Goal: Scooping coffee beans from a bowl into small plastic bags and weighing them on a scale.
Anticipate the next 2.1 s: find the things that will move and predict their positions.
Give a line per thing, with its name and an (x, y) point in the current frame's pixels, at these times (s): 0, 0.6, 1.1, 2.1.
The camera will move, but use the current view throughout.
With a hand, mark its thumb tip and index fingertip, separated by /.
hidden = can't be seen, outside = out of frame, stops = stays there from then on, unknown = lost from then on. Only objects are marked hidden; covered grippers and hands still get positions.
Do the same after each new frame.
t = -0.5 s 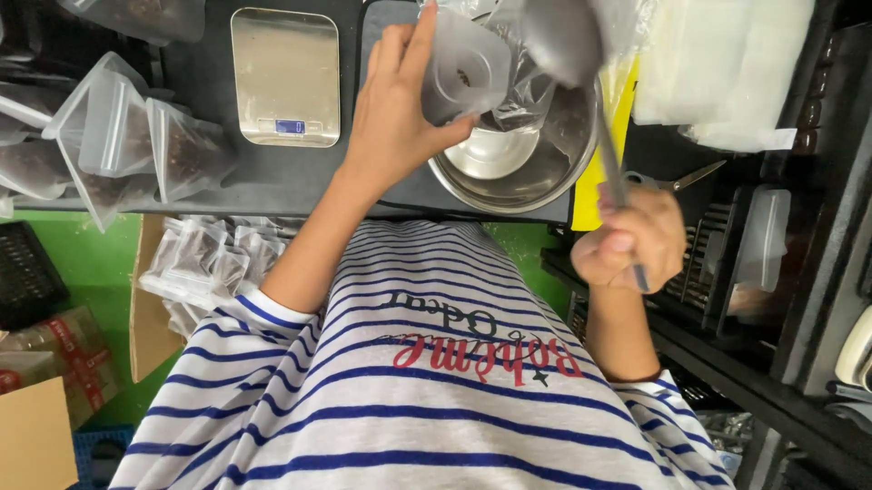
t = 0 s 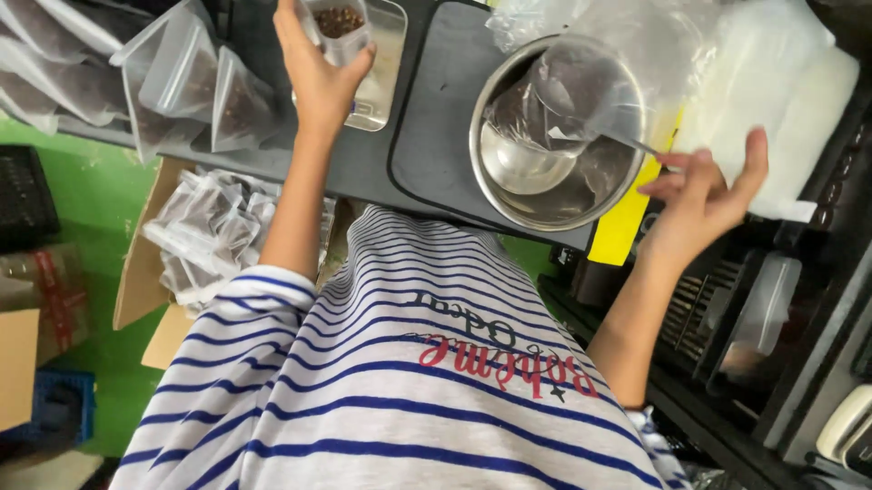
small clear plastic bag of coffee beans: (339, 30) (341, 26) (341, 26) (455, 177)
left hand: (369, 44)/outside (348, 101)/(229, 39) (363, 76)/outside (444, 192)/(468, 154)
right hand: (702, 153)/(758, 134) (612, 205)/(668, 196) (584, 203)/(628, 185) (445, 202)/(473, 136)

